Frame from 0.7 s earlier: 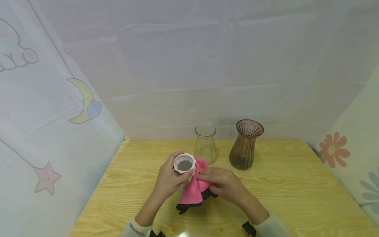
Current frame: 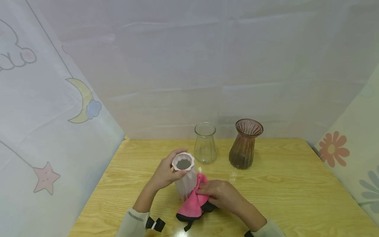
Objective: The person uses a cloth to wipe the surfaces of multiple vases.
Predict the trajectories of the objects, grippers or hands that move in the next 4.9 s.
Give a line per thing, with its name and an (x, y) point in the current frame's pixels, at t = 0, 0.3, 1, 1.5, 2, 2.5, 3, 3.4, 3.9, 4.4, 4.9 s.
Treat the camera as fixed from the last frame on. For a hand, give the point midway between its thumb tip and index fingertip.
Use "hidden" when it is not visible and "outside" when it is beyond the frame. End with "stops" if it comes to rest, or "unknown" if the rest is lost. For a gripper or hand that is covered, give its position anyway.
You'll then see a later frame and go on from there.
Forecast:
pink cloth with black edge: (195, 201) (200, 190) (194, 184) (192, 194) (196, 198) (193, 185) (192, 192) (192, 200) (197, 191) (194, 181) (190, 184)
right hand: (204, 196) (209, 187) (202, 178) (202, 190) (205, 191) (204, 178) (202, 187) (201, 196) (207, 187) (201, 174) (202, 180)

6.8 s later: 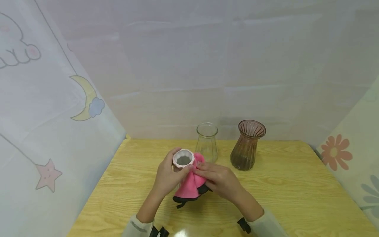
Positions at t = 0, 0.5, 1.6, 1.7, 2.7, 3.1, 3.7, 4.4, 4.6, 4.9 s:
pink cloth with black edge: (192, 180) (192, 193) (193, 181) (193, 182) (193, 199) (197, 188) (192, 182) (192, 198) (194, 198) (197, 185)
right hand: (202, 175) (201, 187) (203, 175) (202, 175) (203, 194) (207, 184) (202, 176) (203, 194) (205, 193) (207, 182)

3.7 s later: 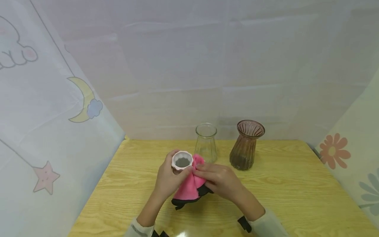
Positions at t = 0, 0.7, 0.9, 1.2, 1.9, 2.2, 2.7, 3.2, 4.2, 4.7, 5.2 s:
pink cloth with black edge: (191, 182) (192, 198) (194, 199) (196, 186) (192, 184) (192, 194) (195, 190) (191, 180) (191, 197) (191, 180) (189, 186)
right hand: (202, 177) (203, 194) (205, 193) (207, 183) (202, 179) (202, 187) (204, 184) (200, 174) (200, 194) (199, 176) (199, 184)

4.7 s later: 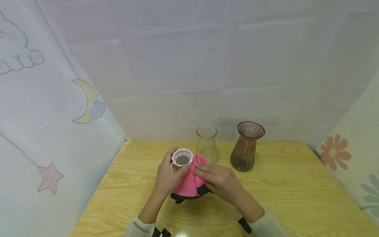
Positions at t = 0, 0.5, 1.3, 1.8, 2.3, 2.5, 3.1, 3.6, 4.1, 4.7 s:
pink cloth with black edge: (191, 180) (189, 186) (195, 194) (192, 179) (190, 185) (191, 193) (196, 187) (191, 179) (190, 192) (196, 193)
right hand: (199, 176) (199, 184) (204, 189) (203, 173) (200, 184) (201, 190) (205, 183) (201, 175) (201, 190) (205, 187)

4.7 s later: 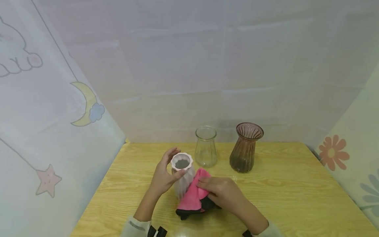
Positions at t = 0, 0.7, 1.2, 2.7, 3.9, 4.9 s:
pink cloth with black edge: (195, 195) (189, 185) (191, 198) (190, 194) (192, 181) (190, 194)
right hand: (204, 188) (202, 183) (201, 196) (201, 190) (202, 175) (201, 191)

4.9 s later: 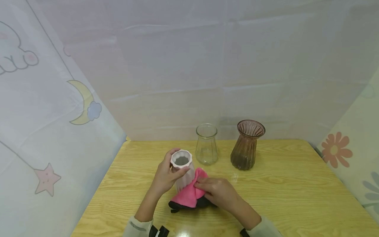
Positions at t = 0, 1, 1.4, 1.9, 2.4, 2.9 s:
white ribbed vase: (184, 172) (179, 164) (178, 161) (177, 157) (175, 151) (174, 147)
pink cloth with black edge: (191, 192) (200, 186) (204, 181) (208, 173) (213, 162) (215, 152)
left hand: (188, 159) (182, 148) (180, 144) (179, 140) (177, 134) (176, 129)
right hand: (202, 189) (211, 183) (216, 178) (222, 170) (229, 159) (230, 149)

